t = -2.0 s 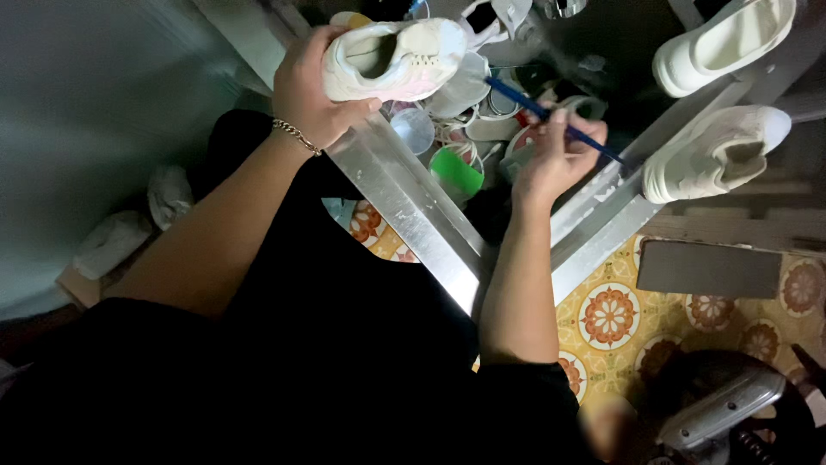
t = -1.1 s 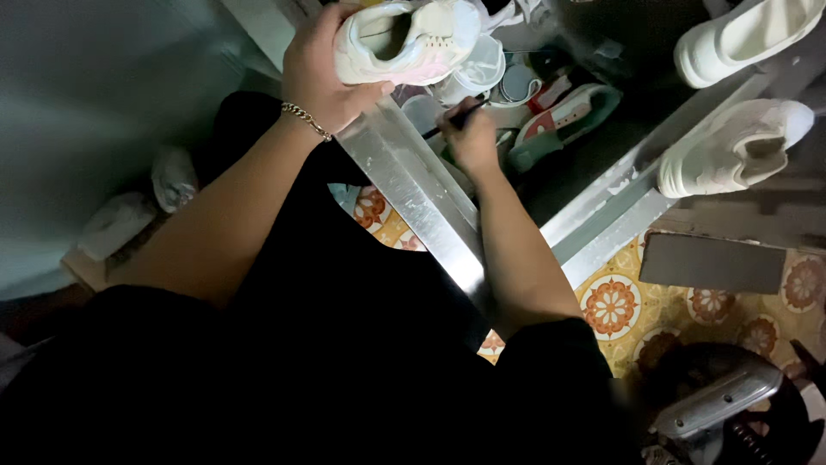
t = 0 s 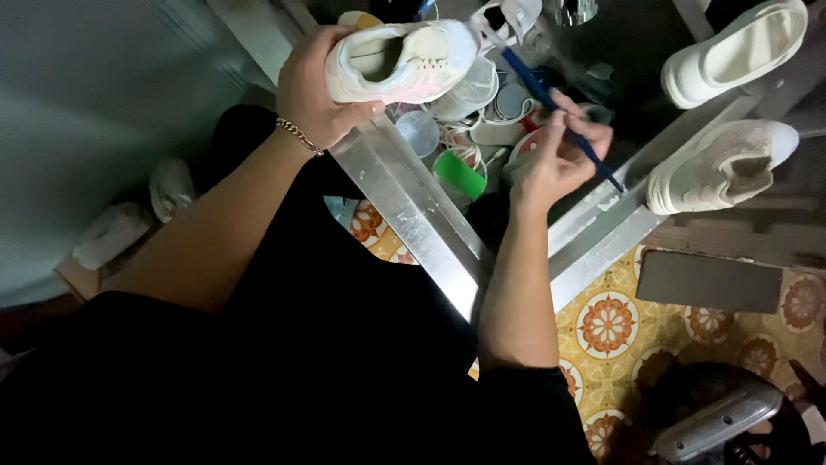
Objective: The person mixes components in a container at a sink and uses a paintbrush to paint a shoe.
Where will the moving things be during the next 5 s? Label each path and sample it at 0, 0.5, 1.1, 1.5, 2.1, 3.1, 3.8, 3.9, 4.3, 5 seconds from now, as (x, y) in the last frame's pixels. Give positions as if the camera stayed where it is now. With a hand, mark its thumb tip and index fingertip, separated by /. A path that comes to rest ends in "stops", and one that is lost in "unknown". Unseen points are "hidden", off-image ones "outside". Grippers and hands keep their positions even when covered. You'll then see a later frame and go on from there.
blue paintbrush: (551, 106) (543, 117) (543, 121) (541, 109) (544, 111) (536, 125) (453, 136) (461, 134) (565, 134) (550, 121)
right hand: (559, 116)/(570, 126) (550, 119)/(558, 131) (559, 121)/(567, 136) (547, 115)/(556, 127) (562, 112)/(571, 128) (565, 118)/(574, 126) (443, 143)/(444, 140) (445, 135)/(452, 135) (587, 140)/(591, 148) (560, 129)/(567, 137)

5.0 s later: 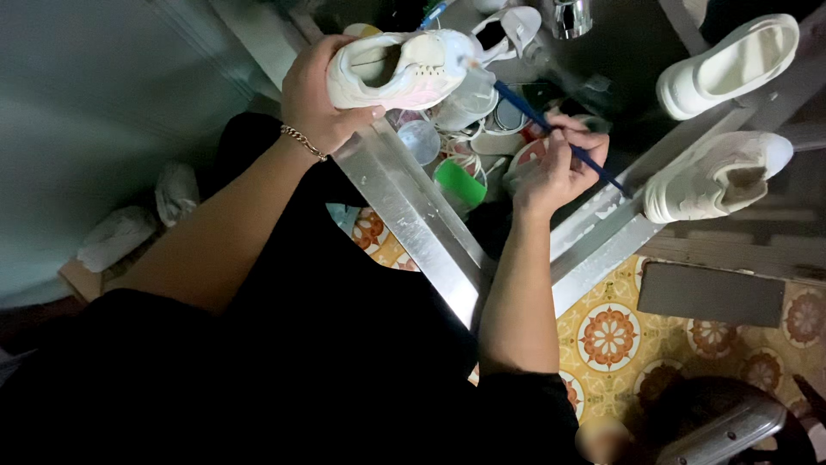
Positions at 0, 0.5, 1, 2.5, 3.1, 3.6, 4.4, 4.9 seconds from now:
cream sneaker with pink stripes: (399, 71) (399, 71) (400, 69) (395, 60) (391, 64) (394, 65) (388, 55) (389, 59)
blue paintbrush: (546, 128) (551, 131) (545, 116) (496, 138) (545, 132) (541, 136) (471, 136) (453, 141)
left hand: (377, 114)/(354, 46) (380, 111)/(357, 49) (382, 110)/(358, 49) (365, 85)/(324, 23) (363, 85)/(329, 22) (364, 82)/(324, 22) (385, 83)/(338, 24) (387, 84)/(345, 30)
right hand: (556, 135)/(563, 143) (561, 135)/(572, 145) (552, 118)/(559, 134) (510, 130)/(504, 137) (563, 149)/(574, 162) (558, 148)/(571, 162) (476, 128)/(484, 131) (434, 147)/(439, 148)

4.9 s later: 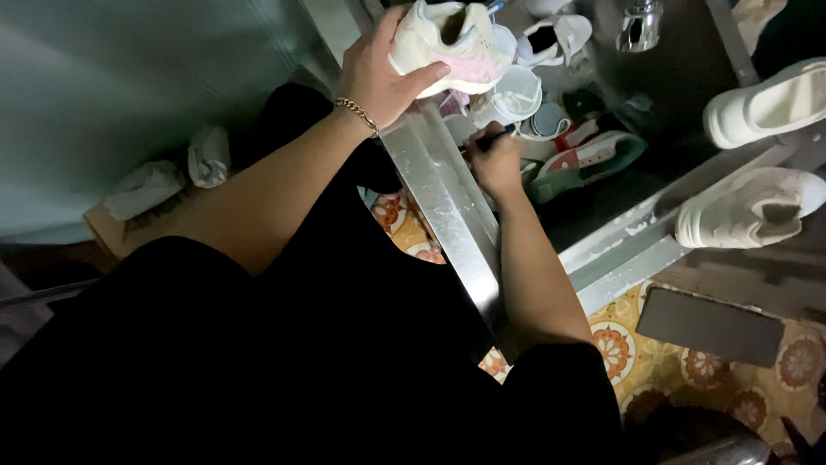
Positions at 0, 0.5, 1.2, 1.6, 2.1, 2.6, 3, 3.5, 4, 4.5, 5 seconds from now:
blue paintbrush: (490, 138) (533, 133) (519, 104) (523, 124) (560, 138) (532, 155) (536, 133) (567, 137) (506, 127) (493, 136) (597, 145)
left hand: (444, 71)/(411, 12) (440, 73)/(412, 8) (443, 75)/(418, 14) (443, 75)/(416, 16) (437, 94)/(430, 29) (433, 93)/(445, 37) (435, 92)/(438, 26) (440, 90)/(434, 30) (437, 89)/(428, 25) (440, 90)/(427, 25) (440, 95)/(428, 32)
right hand: (470, 141)/(476, 143) (545, 148)/(548, 138) (548, 130)/(546, 140) (546, 139)/(553, 153) (580, 152)/(589, 170) (545, 160)/(561, 175) (545, 148)/(559, 167) (580, 148)/(588, 167) (494, 123)/(505, 123) (481, 136)/(489, 135) (619, 155)/(609, 169)

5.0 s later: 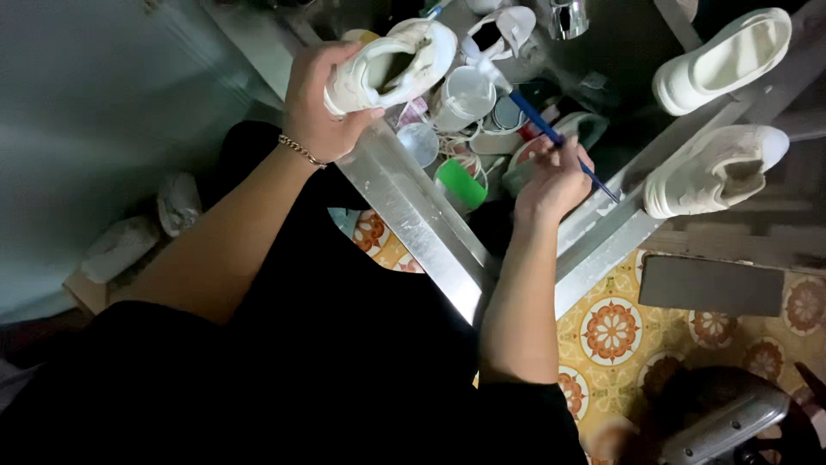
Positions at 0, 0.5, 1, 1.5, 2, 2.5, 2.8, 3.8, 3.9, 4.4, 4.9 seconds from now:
cream sneaker with pink stripes: (391, 67) (394, 71) (391, 71) (398, 72) (533, 30) (590, 34) outside outside outside outside outside
blue paintbrush: (549, 132) (505, 111) (502, 123) (581, 135) (616, 132) (590, 121) (567, 118) (560, 128) (558, 127) (568, 123) (573, 120)
white mesh sneaker with raised tongue: (498, 35) (498, 35) (498, 35) (498, 35) (498, 35) (498, 35) (498, 35) (498, 35) (498, 35) (498, 35) (512, 15)
left hand: (381, 109)/(353, 51) (378, 110)/(352, 53) (377, 113)/(353, 52) (374, 94)/(341, 44) (483, 41)/(456, 10) (523, 12)/(521, 6) outside outside outside (511, 10)/(506, 6) (481, 38)/(476, 25)
right hand: (571, 138)/(564, 153) (523, 123)/(534, 138) (515, 137)/(532, 149) (587, 135)/(590, 148) (613, 126)/(615, 128) (581, 117)/(586, 111) (554, 130)/(559, 115) (549, 128)/(551, 122) (547, 127)/(550, 123) (554, 120)/(563, 118) (564, 115)/(570, 117)

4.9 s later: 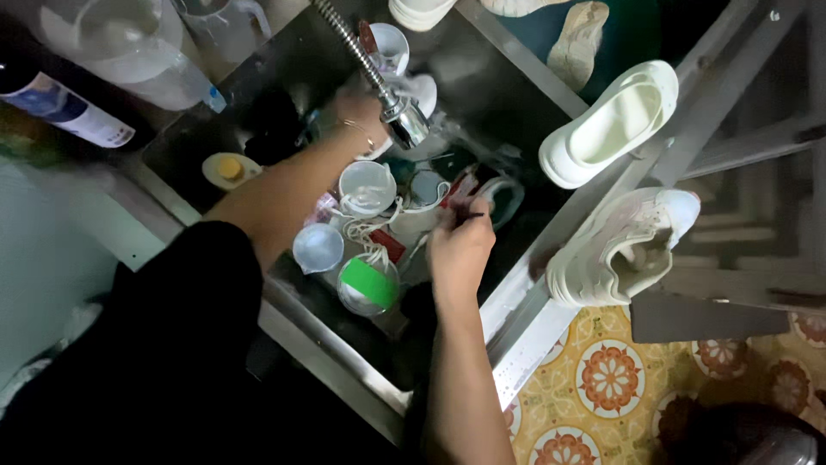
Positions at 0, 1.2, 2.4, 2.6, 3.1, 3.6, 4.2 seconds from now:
blue paintbrush: (463, 213) (495, 246) (424, 294) (388, 320) (403, 311) (454, 321) (407, 266)
white mesh sneaker with raised tongue: (407, 99) (237, 303) (242, 311) (240, 307) (244, 309) (268, 299) (182, 278)
left hand: (386, 122)/(380, 109) (303, 329)/(244, 258) (311, 335)/(261, 254) (313, 330)/(265, 242) (314, 333)/(267, 259) (312, 338)/(289, 273) (201, 315)/(216, 277)
right hand: (453, 210)/(459, 211) (505, 239)/(511, 239) (440, 308)/(459, 324) (391, 334)/(416, 342) (406, 322)/(424, 338) (482, 346)/(492, 352) (424, 261)/(435, 274)

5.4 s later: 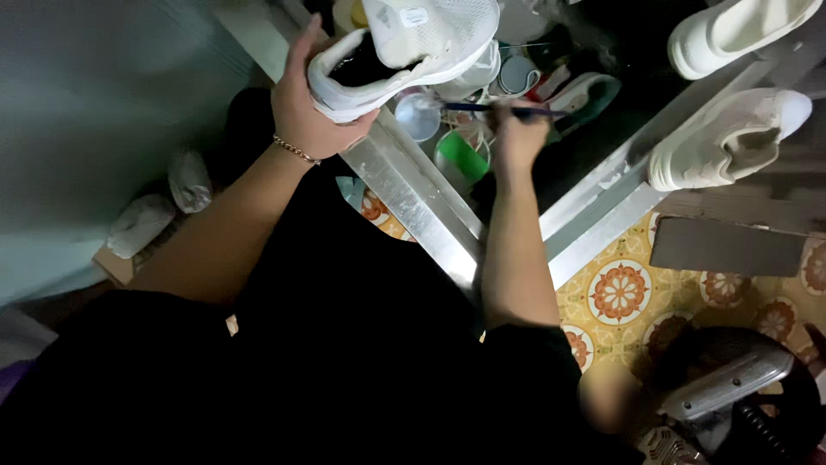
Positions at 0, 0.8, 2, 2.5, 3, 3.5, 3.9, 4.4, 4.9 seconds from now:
blue paintbrush: (497, 108) (556, 130) (559, 125) (556, 132) (563, 118) (598, 132) (507, 127) (502, 145) (511, 146)
white mesh sneaker with raised tongue: (407, 54) (409, 57) (405, 54) (405, 53) (403, 50) (402, 41) (524, 27) (556, 34) (543, 68)
left hand: (377, 102)/(316, 22) (379, 113)/(343, 53) (378, 108)/(343, 47) (378, 108)/(343, 43) (376, 106)/(341, 42) (389, 100)/(347, 38) (515, 82)/(472, 37) (555, 72)/(539, 24) (500, 43)/(513, 40)
right hand: (498, 101)/(506, 106) (565, 139)/(570, 163) (571, 137)/(568, 160) (564, 131)/(568, 155) (578, 135)/(580, 155) (595, 120)/(597, 131) (505, 154)/(499, 158) (506, 165)/(508, 159) (515, 156)/(505, 157)

